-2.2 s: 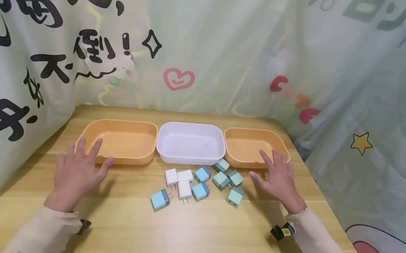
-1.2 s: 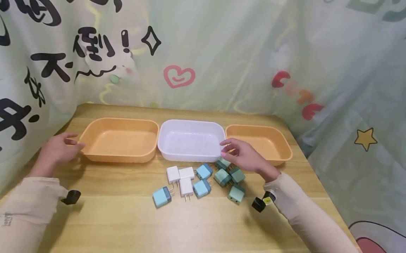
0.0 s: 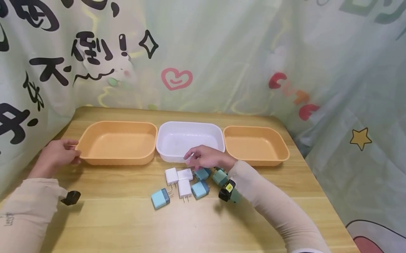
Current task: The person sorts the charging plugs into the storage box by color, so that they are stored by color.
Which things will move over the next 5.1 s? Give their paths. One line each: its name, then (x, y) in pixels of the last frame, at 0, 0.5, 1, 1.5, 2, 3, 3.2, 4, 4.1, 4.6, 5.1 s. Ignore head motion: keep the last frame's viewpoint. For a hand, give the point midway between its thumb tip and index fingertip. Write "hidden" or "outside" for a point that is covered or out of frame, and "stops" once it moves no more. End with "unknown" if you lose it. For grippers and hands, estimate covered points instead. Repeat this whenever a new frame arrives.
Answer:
white charging plug: (171, 176) (171, 176) (171, 176) (170, 176) (167, 177) (160, 173) (159, 169) (147, 156) (146, 154) (139, 145) (131, 145)
right hand: (189, 162) (181, 164) (169, 171) (168, 179) (166, 181) (158, 172) (156, 168) (145, 154) (144, 152) (139, 142) (132, 142)

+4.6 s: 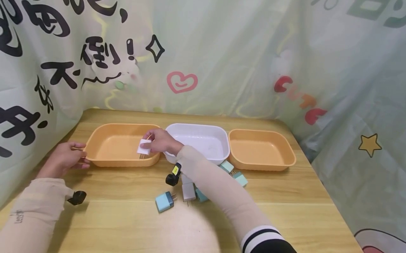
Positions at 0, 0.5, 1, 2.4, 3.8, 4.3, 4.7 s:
white charging plug: (144, 147) (137, 147) (134, 148) (137, 151) stops
right hand: (144, 144) (137, 144) (136, 147) (138, 141) (157, 170) (176, 174) (189, 179)

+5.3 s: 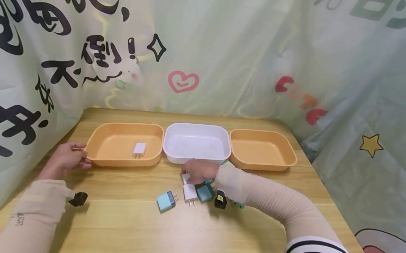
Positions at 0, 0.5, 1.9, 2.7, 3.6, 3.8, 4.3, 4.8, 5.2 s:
white charging plug: (187, 179) (185, 178) (176, 164) (167, 153) (154, 148) (150, 147) (143, 146) stops
right hand: (187, 180) (185, 180) (174, 164) (166, 155) (152, 146) (149, 145) (141, 144) (149, 143) (147, 150)

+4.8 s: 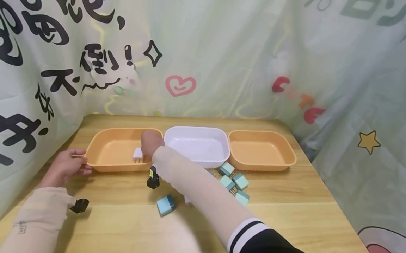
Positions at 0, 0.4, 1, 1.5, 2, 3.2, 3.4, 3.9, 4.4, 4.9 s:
white charging plug: (188, 200) (188, 200) (188, 200) (188, 200) (188, 200) (188, 200) (188, 200) (189, 196) (190, 195) (186, 189)
right hand: (147, 147) (146, 154) (143, 152) (141, 144) (150, 142) (181, 170) (187, 178) (189, 197) (191, 196) (188, 191)

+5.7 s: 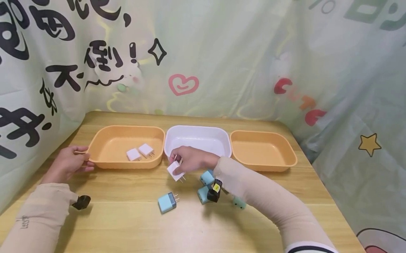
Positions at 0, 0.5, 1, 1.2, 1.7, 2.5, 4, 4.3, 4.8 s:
white charging plug: (176, 171) (168, 166) (161, 158) (158, 156) (152, 147) (147, 140) (146, 150) stops
right hand: (175, 170) (167, 164) (160, 157) (157, 154) (151, 146) (147, 138) (146, 144) (146, 143) (150, 134)

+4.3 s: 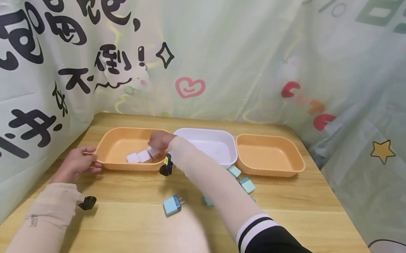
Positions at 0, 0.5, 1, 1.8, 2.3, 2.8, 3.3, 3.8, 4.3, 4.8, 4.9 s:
blue charging plug: (172, 205) (172, 205) (172, 205) (172, 205) (172, 206) (180, 202) (191, 197) (190, 195) (192, 188) (193, 182) (193, 180)
left hand: (98, 153) (98, 153) (99, 150) (168, 156) (179, 158) stops
right hand: (152, 144) (157, 136) (169, 133) (177, 175) (176, 201) (183, 203) (193, 197) (193, 198) (195, 190) (195, 183) (196, 181)

